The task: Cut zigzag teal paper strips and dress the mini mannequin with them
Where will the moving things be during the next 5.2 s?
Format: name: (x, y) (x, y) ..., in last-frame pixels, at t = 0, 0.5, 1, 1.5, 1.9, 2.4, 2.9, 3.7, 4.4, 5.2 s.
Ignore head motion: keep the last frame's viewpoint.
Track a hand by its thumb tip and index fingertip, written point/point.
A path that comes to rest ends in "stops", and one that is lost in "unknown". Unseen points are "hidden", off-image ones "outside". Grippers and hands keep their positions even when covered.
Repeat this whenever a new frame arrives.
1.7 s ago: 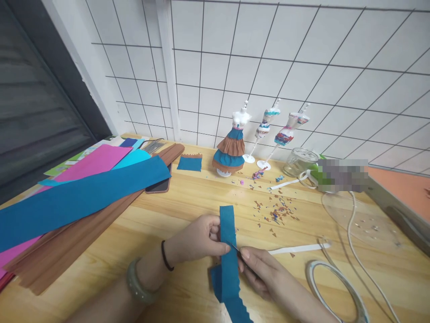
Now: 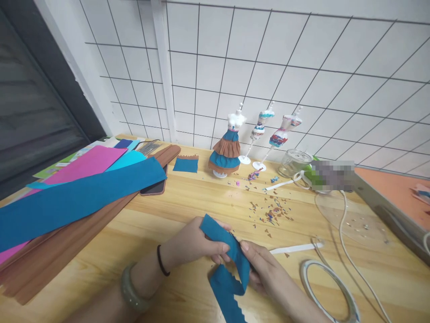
teal paper strip with zigzag edge: (239, 257) (241, 257) (236, 262) (231, 262) (230, 261) (232, 261) (239, 260) (239, 258) (239, 258) (227, 267)
small thread snips: (241, 245) (241, 243) (248, 246) (242, 255) (240, 257) (240, 256) (242, 247) (240, 244) (242, 243) (243, 258)
left hand: (232, 250)/(232, 232) (234, 248)/(233, 234) (231, 242)/(231, 237) (232, 241)/(230, 236) (233, 242)/(230, 234) (233, 240)/(229, 236) (234, 236)/(230, 227) (232, 233)/(229, 228) (234, 232)/(229, 226) (234, 247)/(235, 233)
right hand: (239, 241)/(231, 265) (240, 239)/(238, 266) (236, 249)/(235, 263) (240, 241)/(225, 261) (238, 244)/(226, 266) (237, 243)/(225, 262) (240, 241)/(232, 261) (241, 236)/(238, 260) (243, 234)/(245, 259) (240, 242)/(239, 265)

